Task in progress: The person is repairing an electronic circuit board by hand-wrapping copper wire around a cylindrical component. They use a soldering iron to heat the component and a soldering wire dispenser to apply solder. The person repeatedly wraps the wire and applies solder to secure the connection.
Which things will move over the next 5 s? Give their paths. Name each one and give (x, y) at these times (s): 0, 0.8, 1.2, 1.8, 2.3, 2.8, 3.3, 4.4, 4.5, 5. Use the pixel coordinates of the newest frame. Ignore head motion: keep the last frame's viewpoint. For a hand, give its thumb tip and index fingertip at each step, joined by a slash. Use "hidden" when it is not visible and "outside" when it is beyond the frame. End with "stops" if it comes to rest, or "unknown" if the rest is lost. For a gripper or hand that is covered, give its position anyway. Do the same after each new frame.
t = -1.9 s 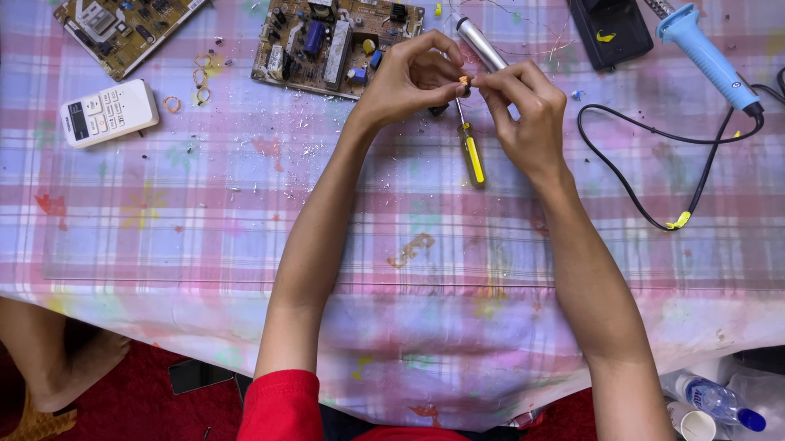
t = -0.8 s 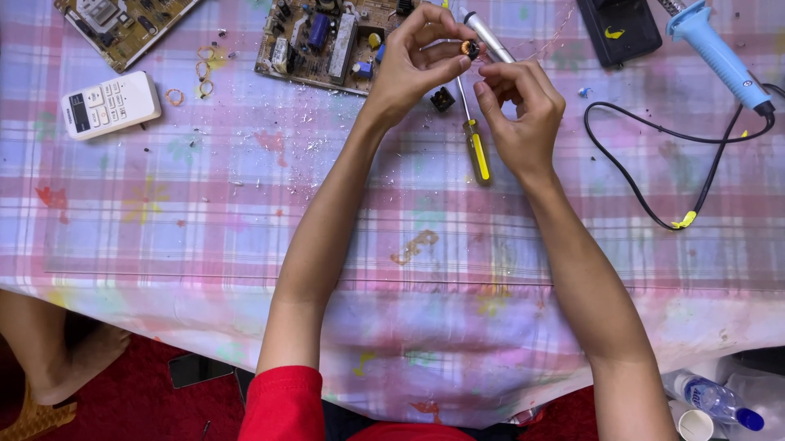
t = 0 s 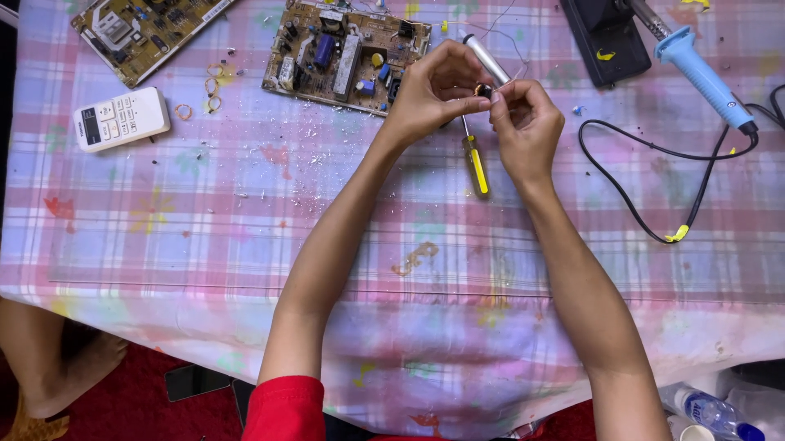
small black cylindrical inductor core: (483, 91) (493, 79) (484, 94) (494, 81) (495, 92) (477, 67) (465, 65) (472, 60) stops
long thin copper wire: (493, 89) (499, 81) (495, 92) (502, 80) (504, 94) (493, 83) (486, 80) (479, 80) stops
left hand: (493, 108)/(479, 71) (497, 91)/(487, 59) (483, 101)/(494, 81) (502, 95)/(488, 60) (504, 104)/(490, 72) (486, 79)/(474, 56) (467, 74)/(471, 54) (479, 66)/(460, 47) stops
right hand: (497, 92)/(500, 96) (499, 87)/(508, 86) (506, 101)/(503, 96) (503, 85)/(512, 86) (524, 93)/(525, 90) (506, 87)/(510, 86) (504, 85)/(499, 77) (478, 97)/(489, 67) (473, 99)/(493, 71) (483, 97)/(485, 100)

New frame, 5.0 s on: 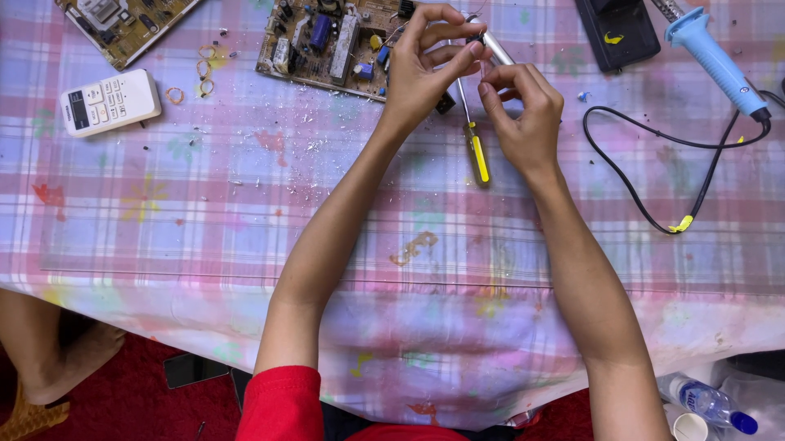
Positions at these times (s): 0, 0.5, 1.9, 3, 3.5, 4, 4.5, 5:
long thin copper wire: (481, 67) (478, 76) (519, 48) (495, 58) (494, 52) (498, 72) (504, 68) (482, 44)
left hand: (480, 49)/(461, 27) (480, 45)/(457, 27) (461, 52)/(465, 47) (485, 57)/(495, 39) (474, 42)/(469, 28) (489, 74)/(489, 57) (481, 83)/(498, 81) (484, 50)/(493, 27)
right hand: (484, 83)/(486, 86) (485, 95)/(482, 92) (569, 51)/(569, 56) (498, 86)/(498, 85) (522, 65)/(523, 65) (519, 64)/(517, 62) (525, 57)/(527, 57) (486, 84)/(482, 60)

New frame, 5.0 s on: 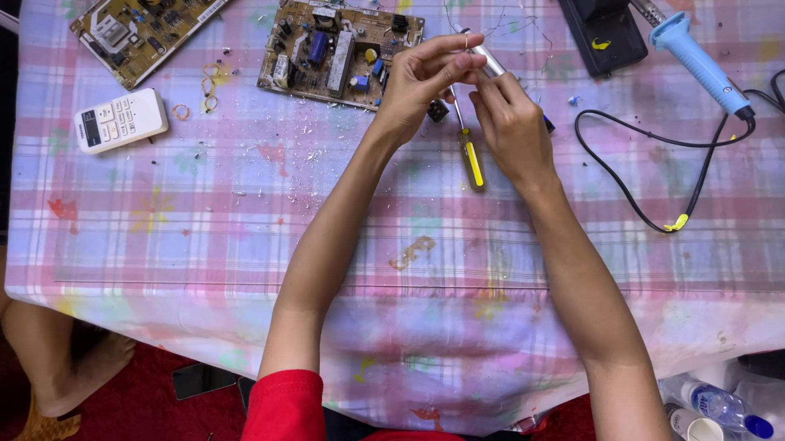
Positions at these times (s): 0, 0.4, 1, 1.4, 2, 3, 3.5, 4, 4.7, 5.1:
long thin copper wire: (470, 56) (472, 65) (469, 75) (493, 84) (496, 76) (485, 72) (486, 87) (457, 40) (498, 75) (500, 87)
silver and blue desoldering pump: (494, 69) (494, 69) (494, 69) (494, 69) (494, 69) (518, 70) (509, 72) stops
left hand: (471, 62)/(480, 40) (475, 60)/(482, 33) (483, 69)/(487, 37) (490, 104)/(503, 79) (492, 100)/(510, 72) (474, 87)/(489, 54) (474, 116)/(496, 94) (461, 58)/(467, 20) (487, 95)/(501, 77) (492, 111)/(513, 86)
right hand: (476, 94)/(470, 71) (478, 95)/(472, 89) (478, 97)/(473, 95) (514, 72)/(504, 73) (510, 77)/(491, 63) (494, 85)/(499, 83) (507, 76)/(498, 76) (463, 92)/(453, 70) (510, 73)/(506, 73) (519, 65)/(508, 67)

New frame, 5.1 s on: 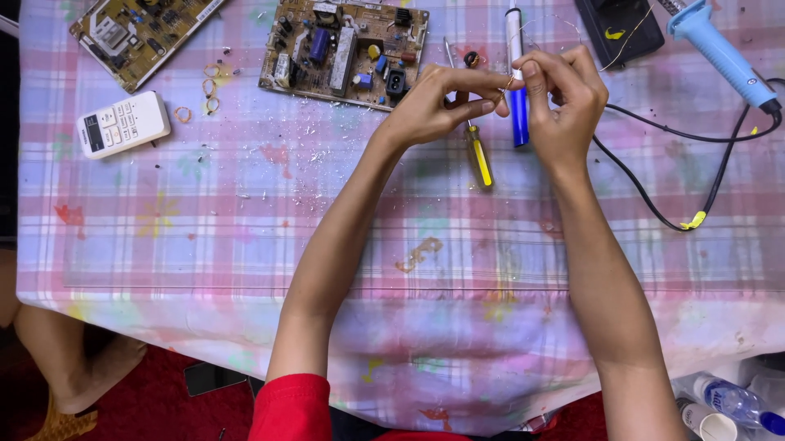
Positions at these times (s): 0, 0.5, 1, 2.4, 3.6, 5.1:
long thin copper wire: (509, 82) (490, 55) (494, 62) (502, 81) (495, 54) (484, 59)
left hand: (501, 107)/(523, 82) (493, 80)/(504, 47) (486, 85)/(510, 50) (490, 106)/(512, 84) (487, 80)/(513, 46) (476, 78)/(494, 48)
right hand: (530, 59)/(518, 60) (489, 79)/(479, 76) (506, 74)/(493, 58) (514, 65)/(505, 72) (503, 83)/(501, 32) (495, 80)/(498, 81)

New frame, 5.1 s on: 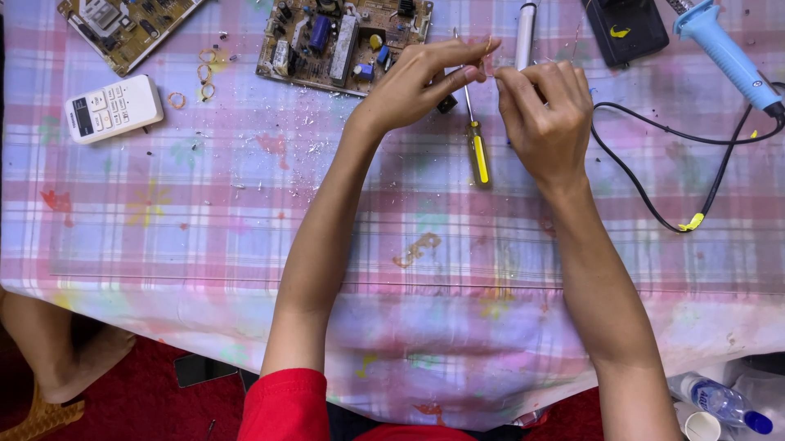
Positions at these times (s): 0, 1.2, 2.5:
long thin copper wire: (488, 51) (484, 28) (486, 47)
silver and blue desoldering pump: (522, 58) (522, 45) (543, 47)
left hand: (479, 71)/(499, 40) (470, 51)/(508, 29) (484, 67)/(490, 37)
right hand: (500, 74)/(502, 75) (485, 78)/(480, 75) (512, 61)/(507, 60)

